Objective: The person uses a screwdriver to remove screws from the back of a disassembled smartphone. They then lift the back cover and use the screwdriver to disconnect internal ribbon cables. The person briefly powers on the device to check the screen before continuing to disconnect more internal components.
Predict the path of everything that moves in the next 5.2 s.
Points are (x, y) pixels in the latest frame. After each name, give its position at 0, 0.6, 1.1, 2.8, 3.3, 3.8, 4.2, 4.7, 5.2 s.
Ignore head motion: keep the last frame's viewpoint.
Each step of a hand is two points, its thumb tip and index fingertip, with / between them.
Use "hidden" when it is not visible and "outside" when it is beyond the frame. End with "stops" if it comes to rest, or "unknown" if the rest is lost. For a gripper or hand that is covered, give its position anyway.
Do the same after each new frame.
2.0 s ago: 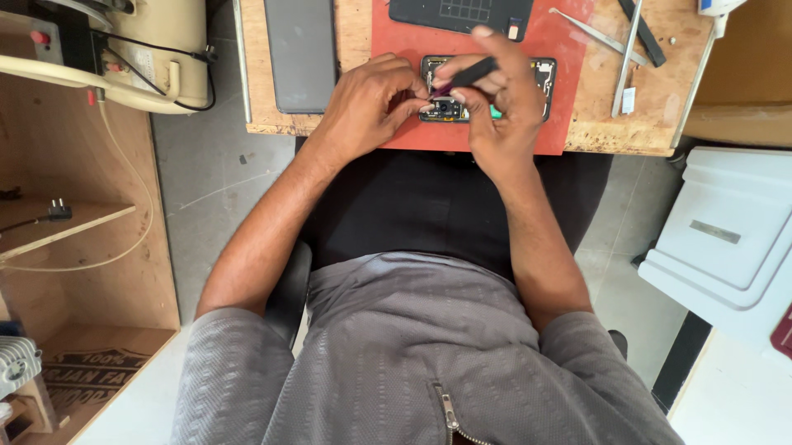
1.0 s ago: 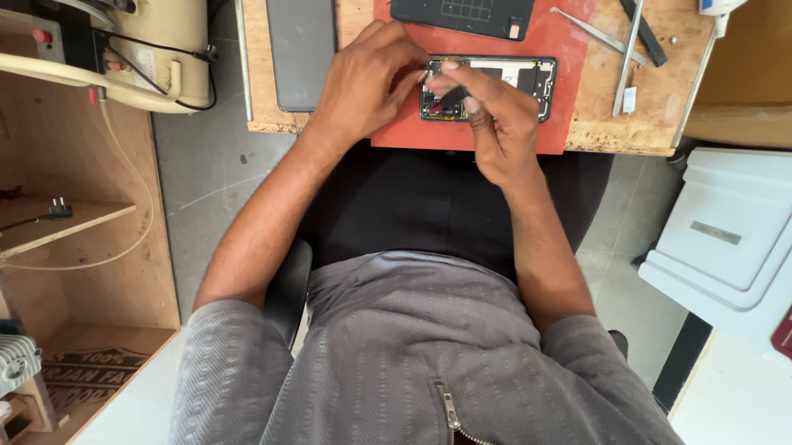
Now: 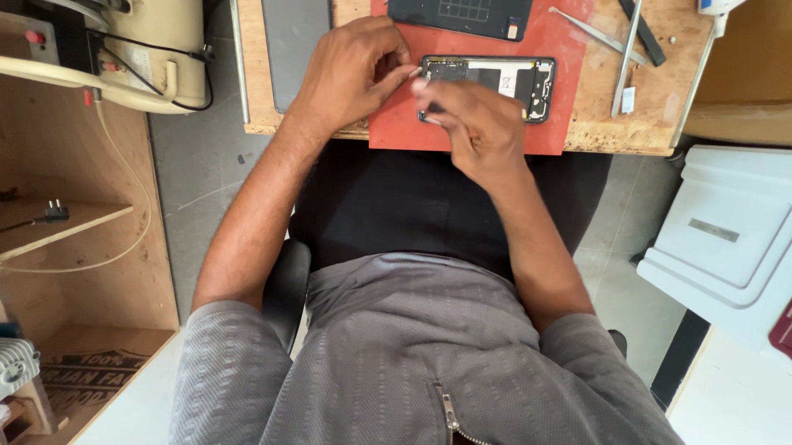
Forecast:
black screwdriver with purple collar: (434, 106) (434, 94) (495, 35) (448, 48) (437, 52) (443, 47) (439, 43) (512, 38) (504, 42)
left hand: (413, 69)/(397, 61) (416, 81)/(399, 68) (440, 67)/(424, 58) (372, 25)/(384, 12) unknown
right hand: (422, 111)/(424, 70) (422, 102)/(437, 54) (468, 40)/outside (437, 59)/(442, 10) (413, 61)/(423, 16) (425, 59)/(435, 6) (428, 53)/(436, 5) (484, 45)/outside (475, 49)/outside

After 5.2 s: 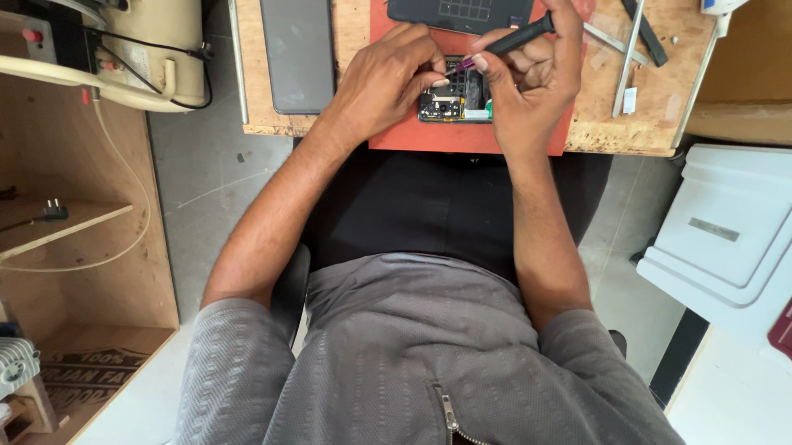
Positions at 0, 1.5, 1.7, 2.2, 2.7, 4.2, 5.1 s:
black screwdriver with purple collar: (507, 42) (503, 73) (503, 73) (510, 75) (510, 75) (506, 77) (501, 79)
left hand: (446, 81)/(431, 68) (437, 95)/(446, 85) (444, 106)/(446, 91) (451, 108)/(442, 96) (451, 106)/(443, 96) (451, 109)/(445, 94) (449, 114)/(446, 96)
right hand: (478, 49)/outside (478, 77)/(530, 30) (482, 78)/(532, 32) (484, 79)/(543, 31) (484, 78)/(543, 30) (484, 79)/(540, 35) (482, 83)/(528, 37)

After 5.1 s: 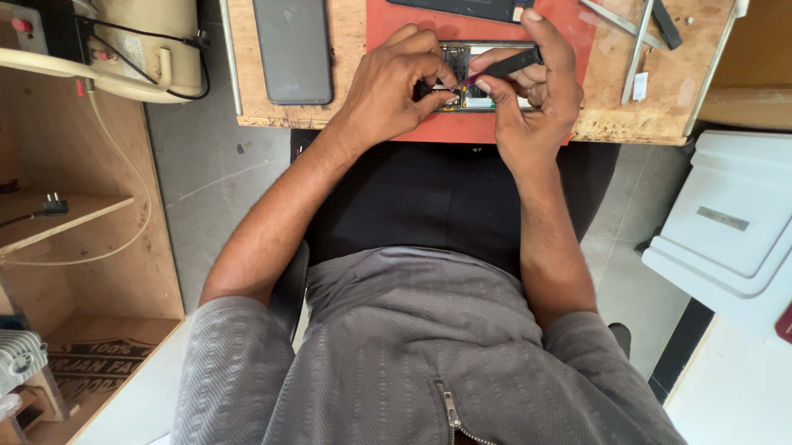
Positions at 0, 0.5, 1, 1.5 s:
left hand: (448, 103)/(445, 84) (449, 110)/(448, 77) (447, 122)/(453, 83) (446, 120)/(452, 83)

